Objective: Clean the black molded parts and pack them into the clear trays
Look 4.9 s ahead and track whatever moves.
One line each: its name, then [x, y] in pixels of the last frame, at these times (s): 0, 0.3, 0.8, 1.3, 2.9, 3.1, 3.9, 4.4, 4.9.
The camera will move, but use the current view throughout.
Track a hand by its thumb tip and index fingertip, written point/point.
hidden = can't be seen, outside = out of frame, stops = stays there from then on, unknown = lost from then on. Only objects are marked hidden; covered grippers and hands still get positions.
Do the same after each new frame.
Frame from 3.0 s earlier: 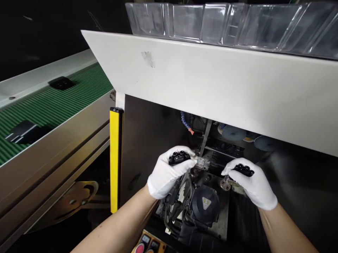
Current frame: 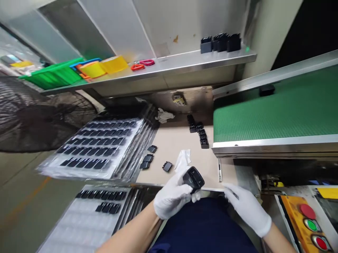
black molded part: [193, 179] [160, 180] [137, 159] [130, 162] [144, 158] [153, 162] [204, 150] stops
black molded part: [267, 90] [267, 90] [267, 90] [267, 90] [267, 90] [267, 90] [267, 90] [261, 93] [204, 128]
metal utility knife: [220, 170] [219, 162] [216, 163] hidden hidden [165, 167] hidden hidden hidden
left hand: [193, 187]/[198, 181] [164, 192]/[173, 184] [136, 164]/[147, 166] [125, 178]/[146, 167] [149, 161]/[157, 164] [159, 156]/[168, 163] [203, 154]/[203, 149] unknown
right hand: [228, 189]/[222, 184] [217, 162]/[221, 159] [215, 165]/[219, 168] unknown

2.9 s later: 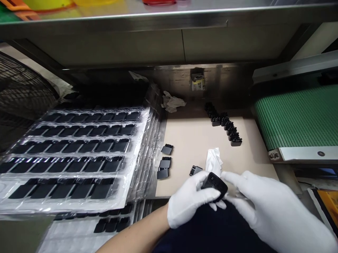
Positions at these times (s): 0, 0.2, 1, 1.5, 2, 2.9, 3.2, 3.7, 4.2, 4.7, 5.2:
black molded part: [214, 186] [220, 186] [238, 148] stops
black molded part: [327, 78] [327, 78] [327, 78] [321, 81] [266, 126] [237, 206] [233, 210] [228, 212] [230, 213] [230, 219] [229, 205]
metal utility knife: hidden [236, 191] hidden hidden hidden hidden [258, 207] [247, 208] [264, 210] [280, 222] [262, 242]
left hand: [224, 192]/[221, 187] [222, 174]/[226, 179] [236, 153]/[233, 147] unknown
right hand: [232, 193]/[220, 181] [227, 194]/[227, 200] [323, 205]/[304, 194] [331, 73]/[337, 78] [283, 126]/[267, 122] unknown

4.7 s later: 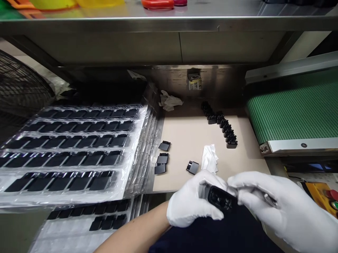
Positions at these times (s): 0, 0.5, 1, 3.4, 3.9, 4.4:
black molded part: [221, 200] [222, 188] [222, 184] [216, 123] stops
black molded part: hidden hidden hidden [269, 198] [242, 200] [241, 201]
metal utility knife: [261, 195] [246, 219] [275, 180] [306, 201] [278, 195] [255, 191]
left hand: [228, 228]/[222, 192] [224, 209]/[222, 184] [222, 208]/[222, 182] [285, 219]/[280, 192] [263, 227]/[242, 198] [266, 232]/[241, 199]
right hand: [240, 193]/[230, 188] [247, 201]/[238, 210] [242, 199]/[234, 199] [279, 190]/[264, 185] [266, 193]/[254, 176] [277, 200]/[258, 189]

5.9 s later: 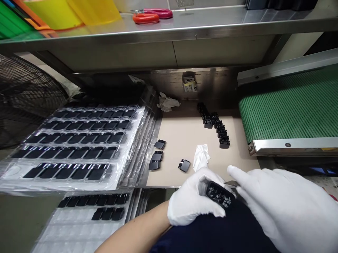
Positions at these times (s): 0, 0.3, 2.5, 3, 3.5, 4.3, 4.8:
black molded part: [219, 195] [221, 188] [225, 150] stops
black molded part: hidden hidden [263, 155] [229, 176] [219, 186] [219, 194] [220, 195]
metal utility knife: [233, 184] [246, 205] [278, 168] hidden hidden hidden hidden
left hand: [231, 224]/[218, 188] [232, 206]/[222, 184] [253, 142]/[266, 152] [242, 197]/[238, 181] [234, 208]/[227, 186] [233, 217]/[227, 192] [236, 223]/[229, 195]
right hand: [246, 194]/[232, 174] [237, 204]/[227, 203] [267, 159]/[251, 156] unknown

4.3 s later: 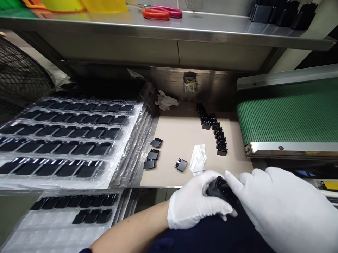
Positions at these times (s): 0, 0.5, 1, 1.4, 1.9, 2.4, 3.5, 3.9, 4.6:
black molded part: [222, 191] [223, 192] [225, 193] [218, 197] [200, 144] [210, 131] stops
black molded part: [181, 165] [181, 165] [181, 165] [181, 165] hidden hidden [186, 173] [184, 209] hidden
metal utility knife: hidden hidden hidden hidden [237, 155] [242, 165] stops
black air blow gun: hidden hidden hidden hidden hidden hidden [247, 193] [278, 210] outside
left hand: [236, 212]/[228, 190] [239, 218]/[230, 192] [241, 220]/[231, 191] [229, 232]/[224, 191] [206, 141]/[204, 143] [211, 126]/[208, 129] [192, 172]/[186, 172] [190, 213]/[184, 207] unknown
right hand: [253, 196]/[238, 188] [263, 205]/[255, 204] [260, 198]/[241, 183] [247, 176]/[239, 168] [235, 160]/[239, 160] [250, 181]/[248, 174] [241, 186]/[241, 186] [255, 199]/[256, 197] outside

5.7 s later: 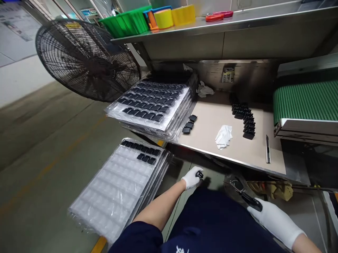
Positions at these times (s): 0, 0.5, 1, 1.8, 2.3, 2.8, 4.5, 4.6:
black molded part: [200, 175] [203, 178] [202, 176] [201, 168] [206, 165] [214, 145] [201, 131] [204, 132]
black air blow gun: [250, 200] [251, 199] [259, 204] [242, 190] [271, 197] hidden hidden hidden
white wiping cloth: [224, 136] [224, 136] [224, 136] [224, 136] [224, 136] [224, 136] hidden [218, 141]
left hand: [204, 175]/[203, 172] [206, 177]/[206, 175] [200, 180]/[206, 174] [202, 171]/[205, 164] [213, 170]/[210, 166] [219, 145]/[219, 147] [207, 128]/[207, 135] [211, 129]/[209, 136]
right hand: [249, 209]/[248, 210] [249, 205]/[246, 204] [254, 210]/[252, 211] [244, 199]/[245, 202] [262, 189]/[258, 188] [247, 179]/[249, 184] unknown

